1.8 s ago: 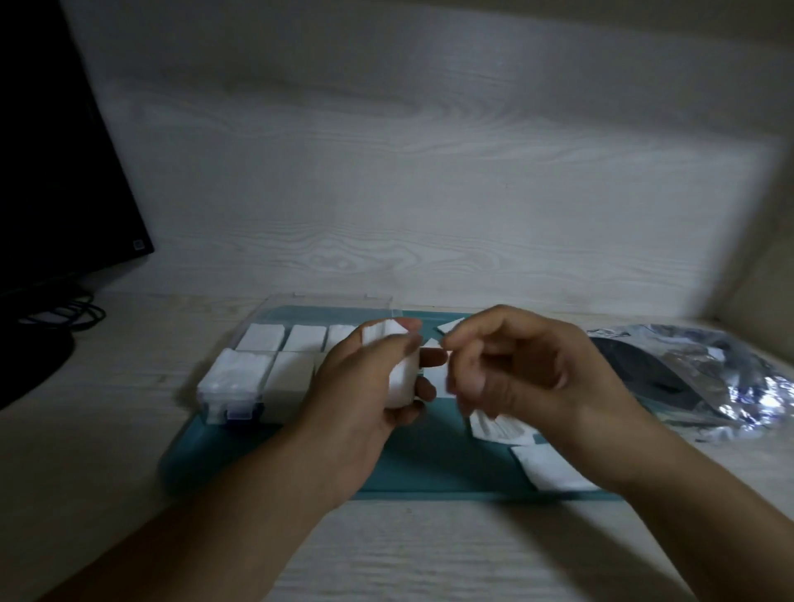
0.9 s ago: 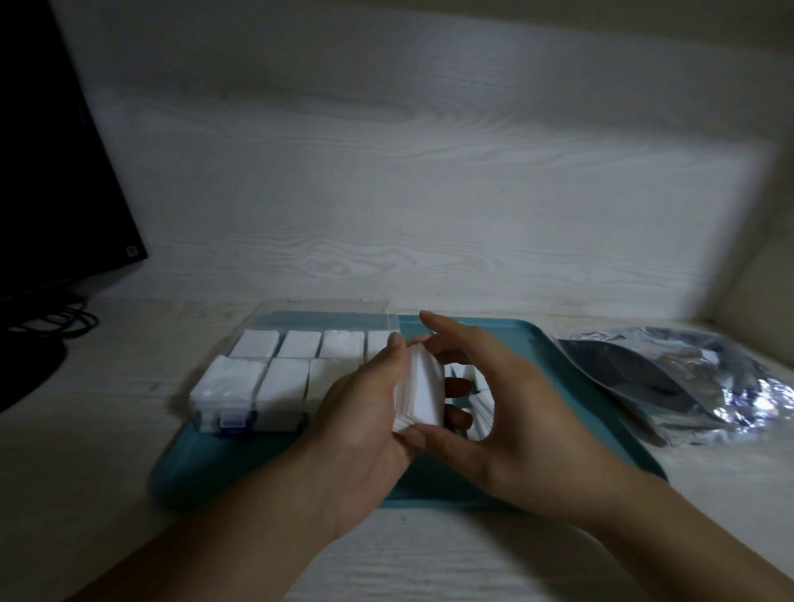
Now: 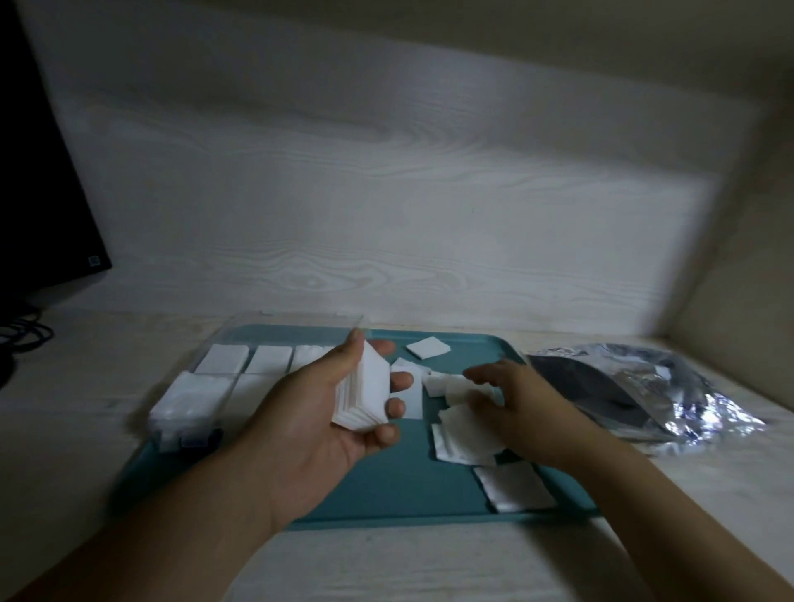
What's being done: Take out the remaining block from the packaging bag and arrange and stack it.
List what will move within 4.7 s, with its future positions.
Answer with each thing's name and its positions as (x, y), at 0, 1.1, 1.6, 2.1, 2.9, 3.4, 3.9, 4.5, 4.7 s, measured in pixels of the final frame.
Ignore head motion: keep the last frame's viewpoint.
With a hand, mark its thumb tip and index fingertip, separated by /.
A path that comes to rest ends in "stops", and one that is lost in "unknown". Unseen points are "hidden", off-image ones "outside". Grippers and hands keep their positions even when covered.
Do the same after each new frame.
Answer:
thick stack of white pads: (362, 389) (361, 398) (362, 396) (395, 425) (394, 420) (391, 424) (364, 396) (364, 398) (369, 400)
white rectangular pad: (469, 431) (444, 428) (450, 390) (406, 415) hidden hidden hidden hidden hidden
white rectangular pad: hidden hidden (434, 442) (434, 442) (434, 442) (434, 442) (434, 442) (437, 440) (448, 411)
left hand: (368, 334)/(401, 348) (374, 349)/(393, 353) (373, 348)/(392, 350) (398, 367)/(427, 364) (396, 369)/(418, 359) (395, 368)/(421, 359) (373, 351)/(389, 334) (371, 350)/(387, 344) (383, 357)/(395, 351)
right hand: (470, 395)/(460, 373) (444, 405)/(448, 408) (460, 371)/(466, 374) (416, 388)/(413, 381) (378, 464)/(392, 334) (382, 455)/(401, 396) (427, 379)/(432, 361) (421, 415)/(433, 409) (447, 380)/(455, 377)

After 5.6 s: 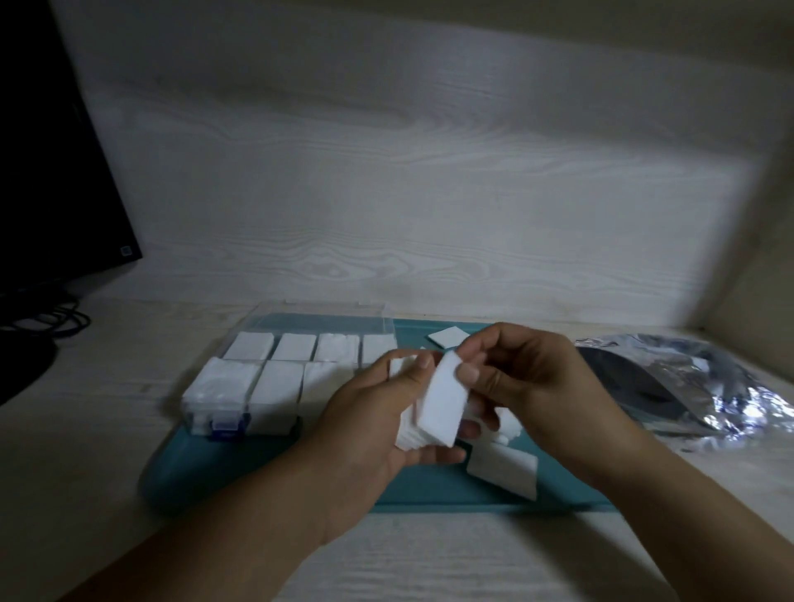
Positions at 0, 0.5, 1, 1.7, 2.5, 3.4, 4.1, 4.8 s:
thick stack of white pads: (409, 413) (411, 402) (407, 391) (397, 389) (421, 408) (415, 404) (413, 384) (439, 397)
white rectangular pad: (443, 398) (423, 403) hidden hidden hidden hidden hidden hidden
white rectangular pad: hidden hidden (480, 418) (463, 430) (438, 395) hidden hidden hidden
left hand: (432, 361)/(455, 359) (425, 355)/(449, 340) (414, 343)/(435, 331) (402, 345)/(422, 337) (431, 356)/(454, 348) (422, 349)/(449, 348) (459, 416)/(445, 340) (460, 406)/(478, 378)
right hand: (457, 368)/(458, 364) (414, 444)/(428, 377) (466, 367)/(467, 345) (466, 409)/(468, 395) (449, 367)/(446, 366) (419, 438)/(435, 381) (419, 440)/(439, 427) (442, 383)/(442, 367)

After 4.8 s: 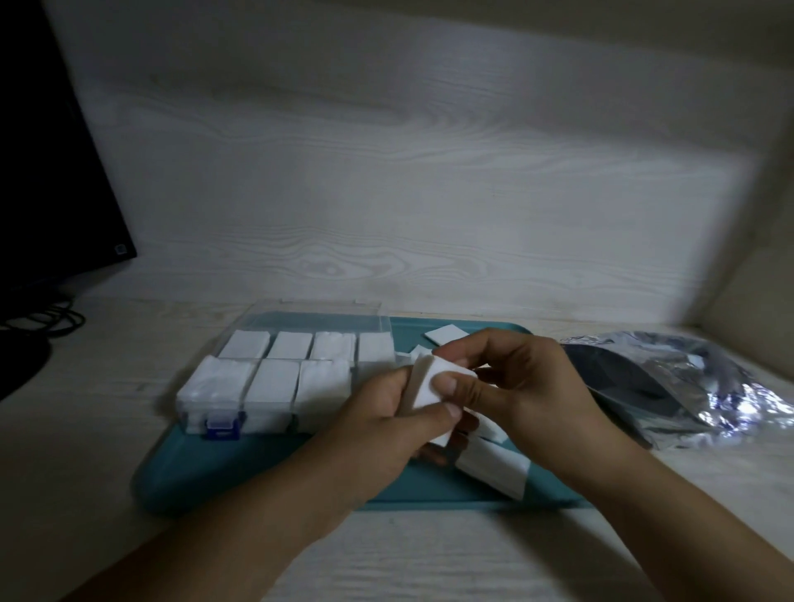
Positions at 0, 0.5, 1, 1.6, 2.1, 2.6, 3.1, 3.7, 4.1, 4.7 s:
thick stack of white pads: (434, 395) (422, 383) (429, 404) (425, 408) (435, 406) (427, 395) (424, 386) (422, 386) (401, 365) (407, 368)
white rectangular pad: hidden (486, 409) (498, 385) (437, 404) (450, 401) (440, 392) hidden hidden hidden hidden
white rectangular pad: hidden hidden hidden hidden hidden hidden hidden hidden (462, 427) (473, 354)
left hand: (456, 404)/(473, 375) (427, 384)/(439, 367) (440, 403)/(439, 385) (417, 364)/(450, 372) (441, 386)/(463, 369) (436, 373)/(460, 359) (423, 363)/(451, 351) (423, 360)/(452, 352) (398, 339)/(424, 340) (416, 357)/(428, 342)
right hand: (437, 381)/(437, 365) (488, 406)/(502, 383) (502, 362)/(510, 370) (439, 376)/(441, 378) (455, 363)/(456, 368) (454, 363)/(445, 346) (417, 420)/(437, 375) (414, 420)/(433, 389) (456, 443)/(434, 394) (493, 348)/(489, 337)

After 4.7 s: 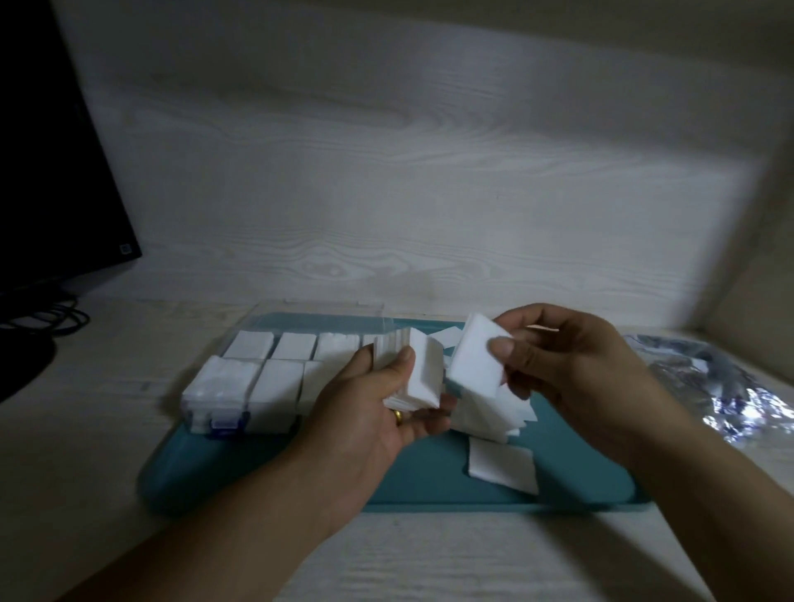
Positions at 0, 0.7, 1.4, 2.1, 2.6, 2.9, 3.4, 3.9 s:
thick stack of white pads: (412, 370) (417, 385) (425, 388) (428, 394) (422, 389) (426, 396) (431, 386) (454, 397)
white rectangular pad: (478, 356) (442, 382) hidden hidden hidden hidden hidden hidden
left hand: (421, 359)/(433, 344) (437, 367)/(446, 342) (435, 372)/(447, 348) (431, 364)/(454, 348) (426, 360)/(446, 351) (440, 370)/(456, 353) (457, 402)/(432, 320) (464, 403)/(448, 345)
right hand: (499, 350)/(494, 339) (445, 389)/(444, 336) (429, 439)/(438, 305) (428, 434)/(431, 315) (451, 383)/(448, 360) (434, 413)/(425, 383) (441, 370)/(430, 429) (446, 418)/(492, 418)

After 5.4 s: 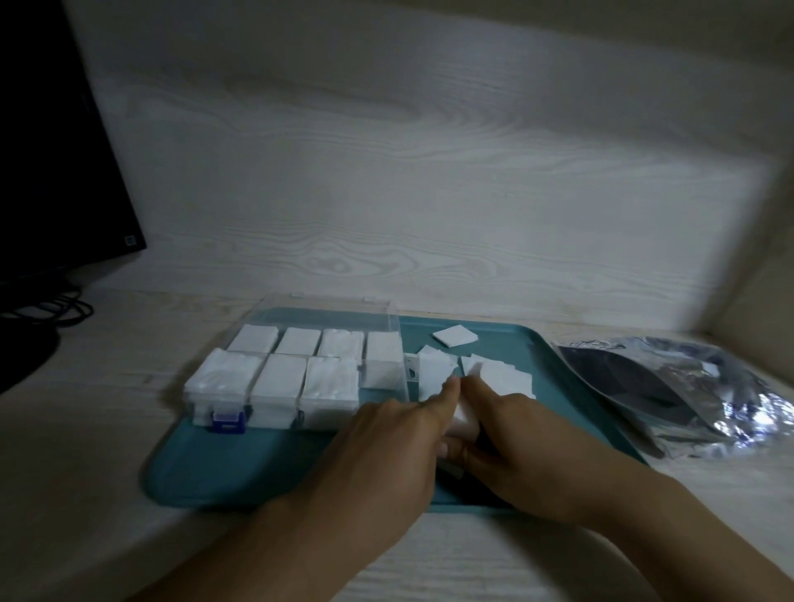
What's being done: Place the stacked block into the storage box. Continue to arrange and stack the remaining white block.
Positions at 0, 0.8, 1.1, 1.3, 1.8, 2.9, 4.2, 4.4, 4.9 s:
thick stack of white pads: (462, 422) (440, 372) (380, 358) (370, 377) (376, 387) (390, 397) stops
thin stack of white pads: (435, 372) (435, 372) (435, 372) (435, 372) (435, 372) (435, 372) (427, 358) (440, 353) (428, 353)
left hand: (422, 426)/(464, 340) (432, 347)/(432, 322) (329, 305)/(339, 299) (340, 345)/(354, 340) (343, 371)/(358, 377) (386, 362)/(400, 371) (403, 339)/(423, 340) (409, 334)/(432, 344) (385, 322)/(440, 347)
right hand: (429, 446)/(446, 403) (447, 355)/(437, 362) (383, 333)/(389, 339) (382, 355)/(387, 358) (382, 376)/(394, 351) (444, 359)/(445, 327) (450, 343)/(437, 359) (467, 334)/(458, 333) (467, 333)/(450, 329)

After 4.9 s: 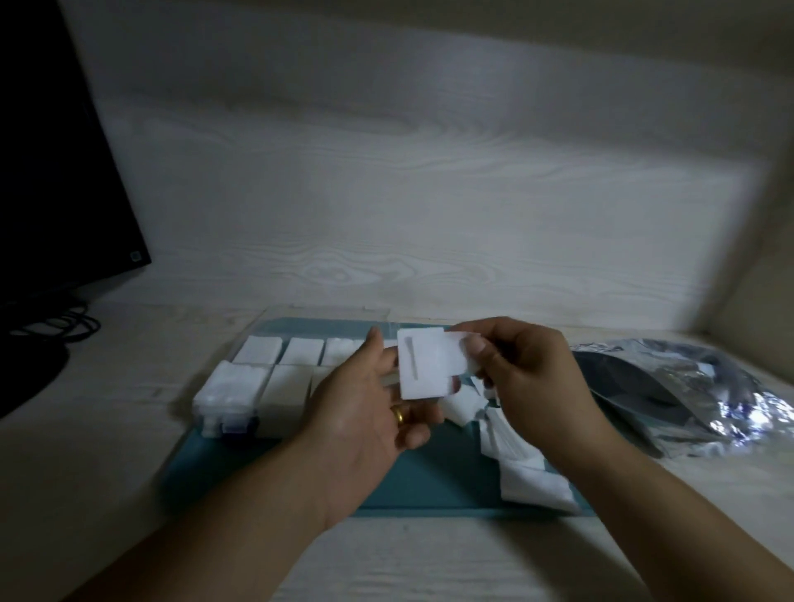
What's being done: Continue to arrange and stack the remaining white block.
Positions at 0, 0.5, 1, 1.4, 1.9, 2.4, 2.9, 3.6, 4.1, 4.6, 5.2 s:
thin stack of white pads: (429, 361) (428, 411) (405, 389) (408, 393) (412, 395) (411, 394) (356, 361) (347, 357) (359, 365) (411, 412) (409, 411)
white rectangular pad: (463, 405) (463, 405) (463, 405) (463, 405) (463, 405) (463, 405) (455, 400) (460, 396) (446, 370) (416, 408) hidden
left hand: (386, 331)/(441, 354) (406, 353)/(455, 374) (391, 346)/(431, 351) (393, 345)/(434, 353) (404, 346)/(458, 364) (410, 349)/(442, 350) (339, 311)/(382, 325) (330, 307)/(373, 319) (344, 314)/(385, 330) (408, 350)/(458, 380) (405, 344)/(445, 366)
right hand: (466, 340)/(449, 337) (437, 378)/(438, 338) (393, 443)/(397, 338) (397, 455)/(398, 322) (404, 445)/(397, 336) (413, 415)/(413, 329) (443, 409)/(461, 384) (471, 366)/(463, 362) (469, 344)/(467, 350) (432, 376)/(421, 362) (393, 441)/(397, 386)

